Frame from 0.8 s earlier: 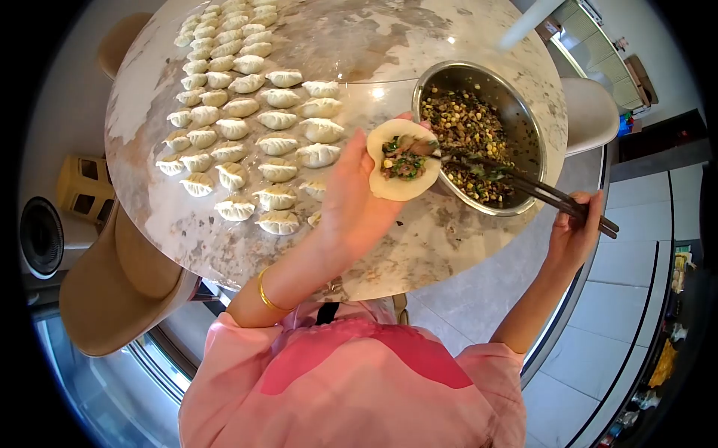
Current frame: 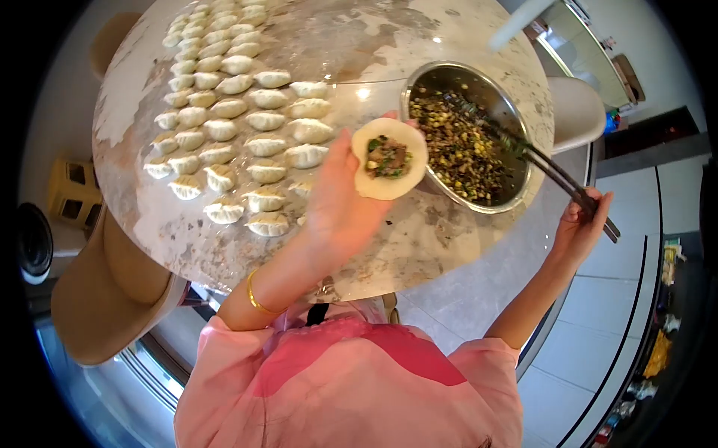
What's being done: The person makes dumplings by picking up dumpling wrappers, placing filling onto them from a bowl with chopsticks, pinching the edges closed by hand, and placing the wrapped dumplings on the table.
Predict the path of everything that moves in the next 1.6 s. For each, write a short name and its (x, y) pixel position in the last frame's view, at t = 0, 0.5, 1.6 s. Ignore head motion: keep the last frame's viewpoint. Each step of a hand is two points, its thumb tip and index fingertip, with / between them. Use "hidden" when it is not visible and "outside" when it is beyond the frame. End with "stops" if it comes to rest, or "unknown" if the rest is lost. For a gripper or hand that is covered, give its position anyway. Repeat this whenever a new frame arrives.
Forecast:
pair of dark chopsticks: (541, 164) (586, 186) (520, 184)
left hand: (348, 130)/(396, 118) (353, 130)/(404, 120) (353, 128)/(413, 121)
right hand: (611, 199)/(588, 195) (615, 173)/(596, 177) (604, 207)/(580, 209)

